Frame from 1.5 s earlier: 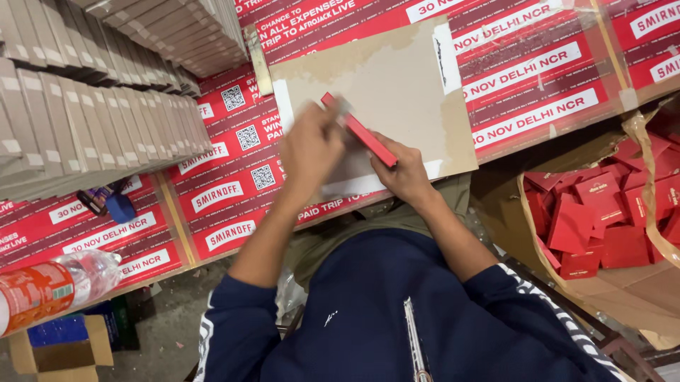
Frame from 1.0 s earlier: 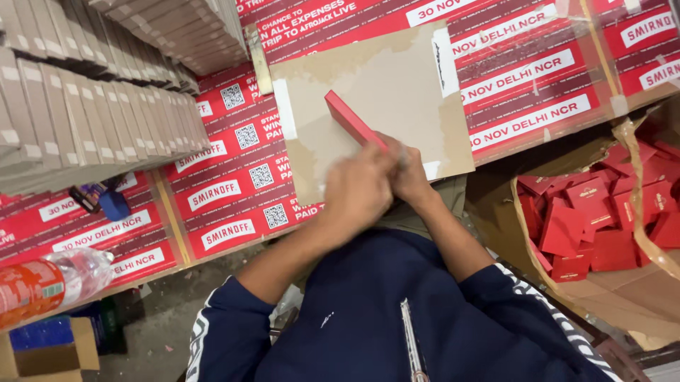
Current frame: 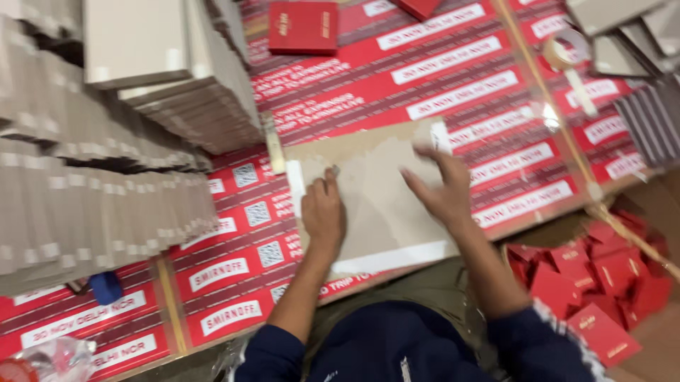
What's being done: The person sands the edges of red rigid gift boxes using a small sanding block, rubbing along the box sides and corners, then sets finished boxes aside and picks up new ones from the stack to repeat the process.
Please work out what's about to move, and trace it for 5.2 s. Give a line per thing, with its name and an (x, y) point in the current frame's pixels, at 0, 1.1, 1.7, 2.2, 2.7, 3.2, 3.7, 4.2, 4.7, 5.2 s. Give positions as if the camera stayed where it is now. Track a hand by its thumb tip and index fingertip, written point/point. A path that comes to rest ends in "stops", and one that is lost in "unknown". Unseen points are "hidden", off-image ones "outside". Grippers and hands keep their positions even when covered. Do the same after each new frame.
small grey sanding block: (333, 173) (329, 172) (384, 193) (348, 208) (352, 228) (355, 189) (345, 184) (382, 220) (367, 211) (380, 209)
red gift box with gold lettering: (303, 28) (397, 215) (394, 221) (390, 207) (383, 198) (385, 196) (387, 172) (383, 171) (378, 177) (360, 198)
left hand: (330, 191)/(327, 167) (329, 184)/(322, 170) (374, 198)/(387, 196) (337, 222)/(348, 207) (362, 233)/(375, 223) (368, 196)/(378, 190) (342, 201)/(345, 183) (373, 230)/(379, 208) (366, 222)/(370, 203) (375, 222)/(384, 203)
right hand: (408, 174)/(424, 150) (403, 245)/(423, 188) (400, 234)/(408, 193) (401, 209)/(411, 203) (400, 201)/(400, 198) (401, 199)/(403, 197) (394, 191)/(392, 183) (394, 189)/(390, 182) (406, 183)/(389, 181) (420, 179)/(375, 195)

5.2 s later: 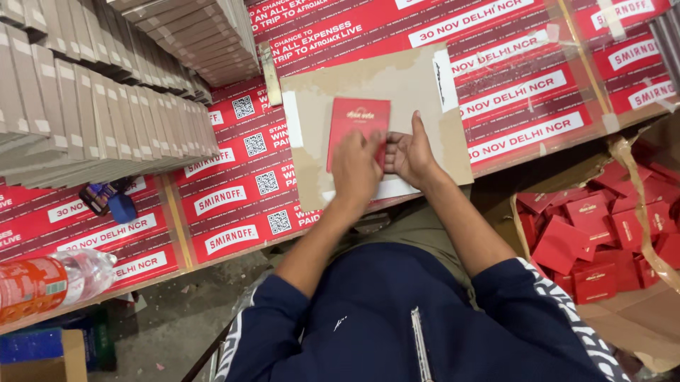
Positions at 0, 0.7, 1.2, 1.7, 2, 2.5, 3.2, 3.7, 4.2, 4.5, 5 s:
small grey sanding block: (374, 140) (347, 197) (331, 103) (403, 173) (324, 100) (376, 149) (331, 116) (330, 147) (319, 121) (324, 152) (352, 143)
left hand: (369, 153)/(378, 133) (360, 204)/(373, 189) (319, 128)/(327, 97) (382, 203)/(398, 171) (325, 141)/(330, 104) (362, 175)/(378, 146) (323, 120)/(333, 111) (326, 151)/(337, 145) (307, 135)/(316, 117) (320, 161)/(324, 145) (348, 161)/(353, 137)
right hand: (420, 112)/(375, 132) (419, 109)/(374, 131) (373, 160)/(372, 151) (372, 174)/(374, 178) (373, 168)/(378, 175) (371, 176)/(373, 170) (383, 193)/(371, 158) (386, 194)/(371, 160) (364, 189)/(365, 152) (366, 180)/(365, 152) (371, 176)/(365, 152)

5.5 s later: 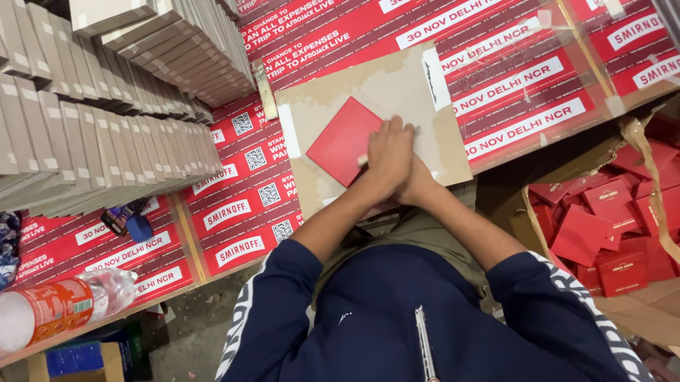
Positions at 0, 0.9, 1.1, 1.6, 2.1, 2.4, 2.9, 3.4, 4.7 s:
small grey sanding block: (389, 144) (349, 206) (317, 198) (324, 114) (378, 169) (308, 94) (335, 122) (343, 119) (407, 176)
red gift box with gold lettering: (348, 141) (348, 145) (355, 107) (352, 140) (348, 135) (343, 138) (368, 163) (364, 157) (367, 141)
left hand: (405, 138)/(405, 129) (339, 211)/(348, 200) (313, 206)/(317, 190) (311, 134)/(316, 112) (360, 186)/(370, 158) (301, 120)/(309, 94) (331, 132)/(331, 118) (342, 126)/(339, 116) (394, 198)/(409, 167)
right hand: (374, 181)/(368, 157) (375, 190)/(364, 160) (369, 161)/(371, 135) (377, 146)/(373, 146) (373, 146)/(365, 146) (371, 150)/(361, 147) (378, 152)/(368, 161) (366, 197)/(371, 146) (374, 162)/(375, 142)

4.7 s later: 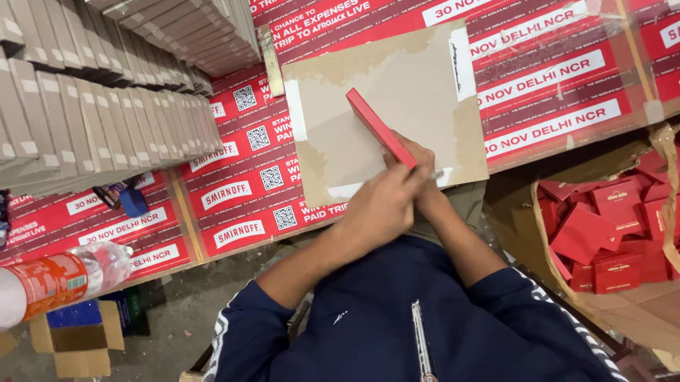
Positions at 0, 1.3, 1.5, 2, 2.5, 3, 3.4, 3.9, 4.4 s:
small grey sanding block: (423, 175) (324, 94) (327, 96) (334, 98) (334, 105) (333, 96) (334, 94) (328, 89) (332, 78)
red gift box with gold lettering: (380, 129) (633, 203) (639, 290) stops
red gift box with gold lettering: hidden hidden hidden outside outside (400, 7) (372, 137) (379, 184) (392, 128)
left hand: (406, 197)/(426, 166) (324, 114)/(318, 90) (324, 114)/(320, 90) (328, 114)/(325, 90) (328, 123)/(322, 95) (326, 115)/(322, 91) (330, 112)/(322, 91) (328, 107)/(318, 91) (331, 99)/(329, 71)
right hand: (386, 153)/(389, 132) (618, 225)/(671, 244) (592, 229)/(596, 228) outside outside (417, 56)/outside (385, 174)/(398, 102) (373, 174)/(383, 152) (413, 130)/(414, 117)

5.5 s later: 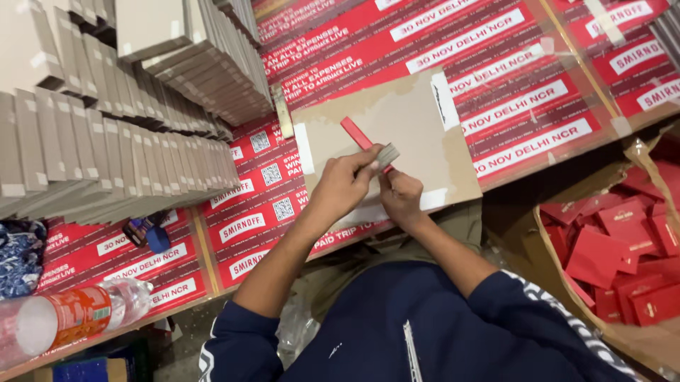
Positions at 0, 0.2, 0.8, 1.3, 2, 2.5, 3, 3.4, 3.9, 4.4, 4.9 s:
small grey sanding block: (384, 157) (321, 112) (307, 105) (365, 146) (307, 116) (414, 202) (347, 149) (362, 155) (333, 125) (389, 166) (301, 120)
red gift box with gold lettering: (364, 143) (362, 150) (358, 149) (365, 153) (363, 158) (364, 146) (362, 146) (362, 146) (351, 156) (348, 149) (356, 159)
left hand: (366, 166)/(374, 148) (314, 125)/(319, 108) (314, 114)/(318, 102) (377, 159)/(369, 155) (310, 132)/(310, 106) (389, 219)/(406, 195) (336, 161)/(337, 135) (357, 170)/(361, 146) (326, 149)/(331, 120) (368, 200)/(385, 160) (309, 124)/(312, 112)
right hand: (380, 173)/(386, 185) (380, 177)/(384, 184) (376, 171)/(379, 177) (386, 186)/(413, 155) (375, 180)/(377, 160) (374, 165)/(383, 141) (377, 169)/(382, 149) (369, 170)/(380, 152) (358, 170)/(359, 150) (358, 167)/(358, 148) (359, 168)/(363, 153)

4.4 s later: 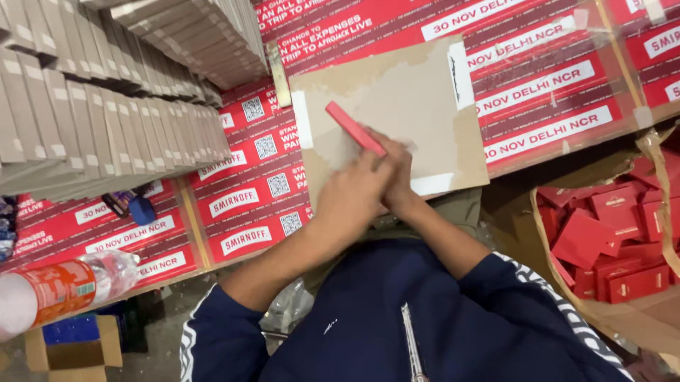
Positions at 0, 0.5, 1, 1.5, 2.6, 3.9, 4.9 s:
small grey sanding block: (399, 151) (303, 91) (403, 156) (327, 102) (338, 142) (394, 178) (367, 122)
red gift box with gold lettering: (355, 129) (363, 140) (395, 161) (403, 140) (386, 124) (381, 125) (386, 104)
left hand: (374, 186)/(396, 144) (312, 98)/(315, 82) (397, 167)/(397, 148) (326, 116)/(327, 105) (333, 153)/(336, 142) (380, 189)/(389, 172) (359, 135)/(365, 120)
right hand: (363, 147)/(365, 126) (365, 148)/(370, 133) (416, 192)/(411, 171) (414, 160)/(435, 134) (386, 166)/(426, 111) (393, 173)/(408, 125) (381, 151)/(385, 89)

